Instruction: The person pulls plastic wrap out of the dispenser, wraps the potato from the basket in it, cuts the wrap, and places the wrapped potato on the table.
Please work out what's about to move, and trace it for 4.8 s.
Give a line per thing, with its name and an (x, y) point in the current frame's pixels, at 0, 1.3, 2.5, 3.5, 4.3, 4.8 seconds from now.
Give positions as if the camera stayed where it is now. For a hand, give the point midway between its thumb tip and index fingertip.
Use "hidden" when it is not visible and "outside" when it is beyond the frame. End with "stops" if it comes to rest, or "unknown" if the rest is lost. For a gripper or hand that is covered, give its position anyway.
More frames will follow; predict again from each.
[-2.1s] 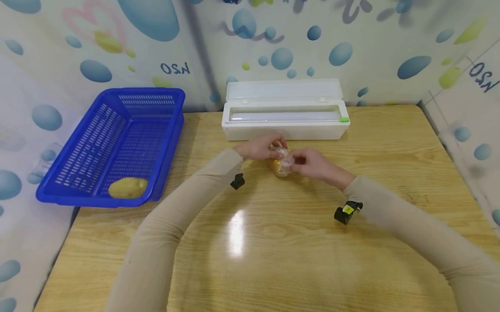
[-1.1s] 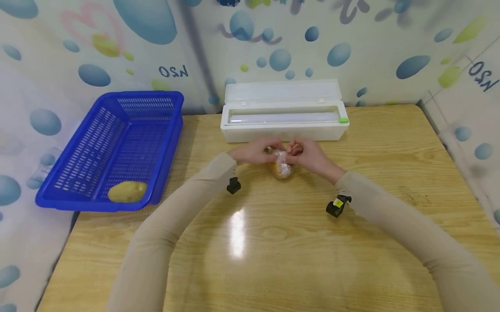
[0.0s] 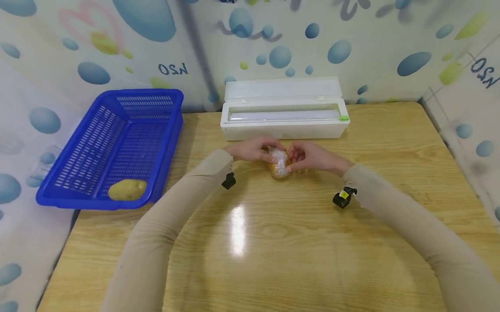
right hand: (284, 163) (281, 155) (285, 169) (280, 175) (275, 173) (279, 163)

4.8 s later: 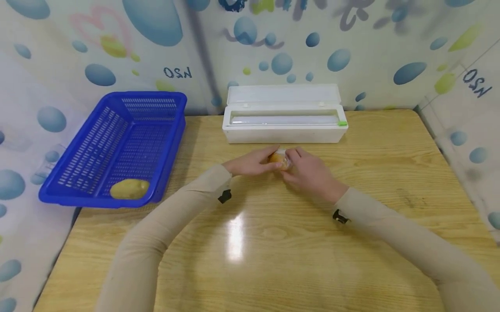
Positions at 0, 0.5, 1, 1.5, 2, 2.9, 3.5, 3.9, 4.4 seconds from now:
round orange produce in plastic wrap: (280, 161) (288, 169) (290, 164) (286, 166) (290, 165) (290, 165) (290, 166) (289, 166) (337, 154)
left hand: (277, 155) (282, 163) (283, 167) (283, 165) (284, 165) (283, 167) (287, 168) (285, 161) (266, 164)

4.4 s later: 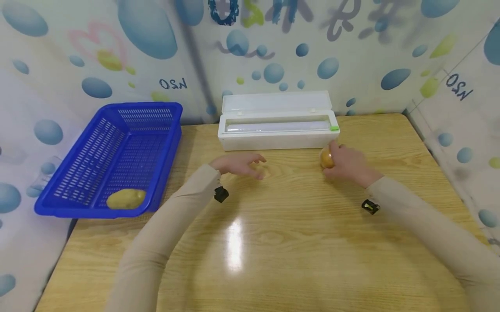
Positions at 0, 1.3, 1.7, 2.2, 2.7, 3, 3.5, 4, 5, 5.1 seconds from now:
round orange produce in plastic wrap: (329, 158) hidden (382, 139) stops
clear plastic wrap sheet: hidden hidden hidden (278, 131) (277, 129) (274, 126) (273, 124) (274, 120) (274, 105) (274, 103)
left hand: (261, 169) (233, 155) (232, 133) (231, 135) (228, 131) (224, 125) (220, 121) (218, 111) (211, 81) (211, 78)
right hand: (324, 160) (359, 130) (319, 128) (316, 131) (315, 128) (313, 125) (315, 120) (316, 110) (320, 83) (321, 80)

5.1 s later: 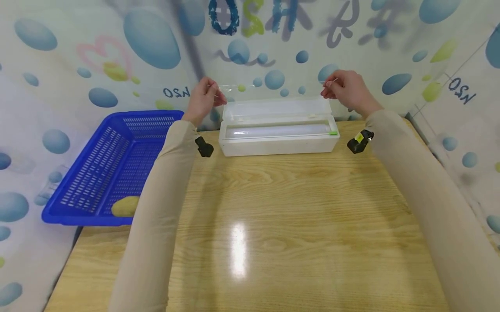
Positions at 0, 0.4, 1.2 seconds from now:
clear plastic wrap sheet: (275, 109) (275, 100) (276, 70)
left hand: (212, 85) (209, 68) (196, 21)
right hand: (321, 86) (325, 69) (338, 23)

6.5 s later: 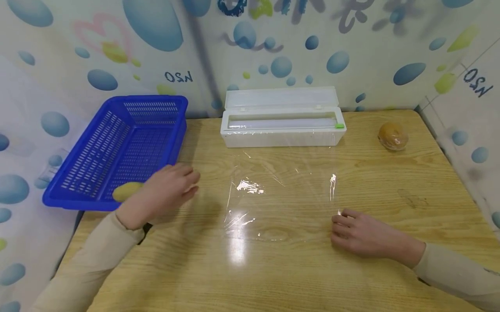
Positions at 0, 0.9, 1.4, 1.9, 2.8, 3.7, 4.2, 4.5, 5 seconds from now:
oval yellow potato: (129, 192) (129, 192) (131, 192) (132, 184) (170, 146) (262, 173) (282, 192) (284, 193) (286, 194)
left hand: (189, 190) (132, 179) (131, 188) (134, 180) (174, 145) (261, 175) (284, 191) (286, 193) (288, 193)

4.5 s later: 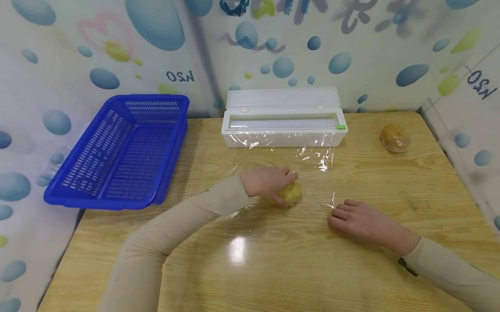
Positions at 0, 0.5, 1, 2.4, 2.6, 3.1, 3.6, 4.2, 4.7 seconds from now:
clear plastic wrap sheet: (282, 185) (282, 185) (283, 181) (282, 174) (283, 174) (284, 171) stops
left hand: (287, 194) (289, 194) (266, 218) (219, 211) (222, 207) (223, 197) (224, 189) (225, 188) (228, 186)
right hand: (329, 224) (329, 223) (331, 221) (339, 210) (339, 209) (339, 194) (331, 185) (327, 184) (324, 186)

